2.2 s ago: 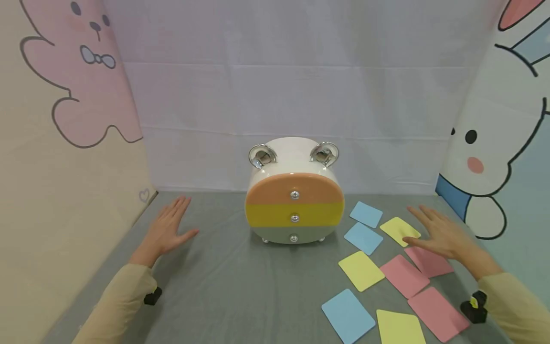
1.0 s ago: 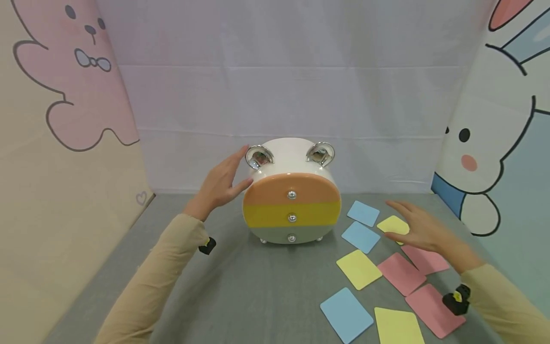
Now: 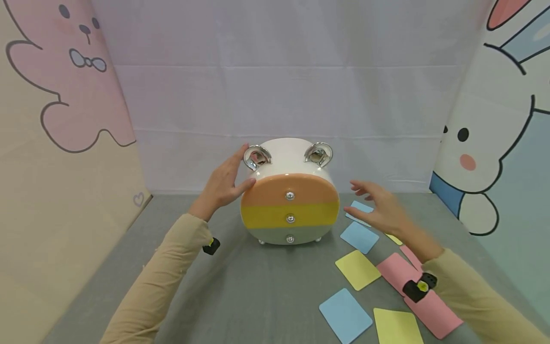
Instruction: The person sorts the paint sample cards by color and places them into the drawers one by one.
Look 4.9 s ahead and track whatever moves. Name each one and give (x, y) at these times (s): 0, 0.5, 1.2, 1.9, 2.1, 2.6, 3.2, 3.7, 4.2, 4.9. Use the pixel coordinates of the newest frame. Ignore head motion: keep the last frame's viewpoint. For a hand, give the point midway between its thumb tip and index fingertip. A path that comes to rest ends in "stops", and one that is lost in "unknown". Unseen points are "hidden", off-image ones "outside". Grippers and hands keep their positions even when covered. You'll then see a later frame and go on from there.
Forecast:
orange drawer with silver knob: (290, 191) (290, 191) (290, 191) (289, 190) (289, 191) (290, 194) (292, 202) (292, 211) (293, 215) (293, 216)
right hand: (346, 197) (312, 195) (289, 197) (288, 196) (288, 196) (289, 201) (290, 210) (291, 217) (291, 223) (293, 226)

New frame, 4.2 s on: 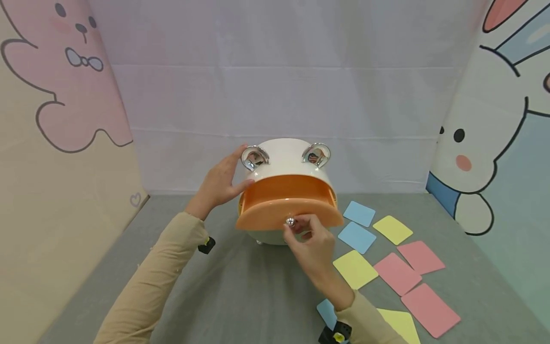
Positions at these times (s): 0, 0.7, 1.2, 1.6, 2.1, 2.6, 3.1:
blue paint sample card: (327, 312) (327, 312) (327, 312) (327, 312) (327, 312) (339, 317) (341, 311)
right hand: (289, 224) (291, 226) (314, 252) (342, 292) (347, 307) (345, 310) (347, 304)

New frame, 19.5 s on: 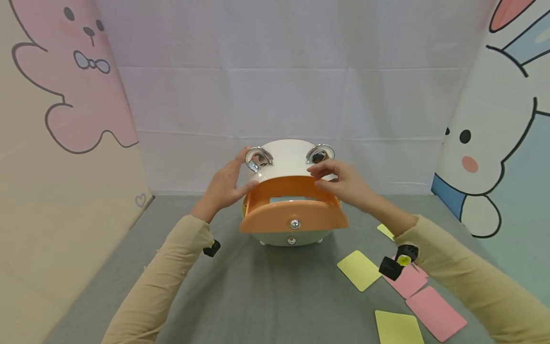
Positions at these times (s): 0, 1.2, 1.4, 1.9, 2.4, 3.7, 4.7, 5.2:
orange drawer with silver knob: (295, 218) (295, 218) (295, 218) (294, 218) (294, 211) (292, 192) stops
right hand: (311, 179) (306, 234) (300, 231) (292, 225) (292, 218) (292, 199) (296, 205) (298, 223)

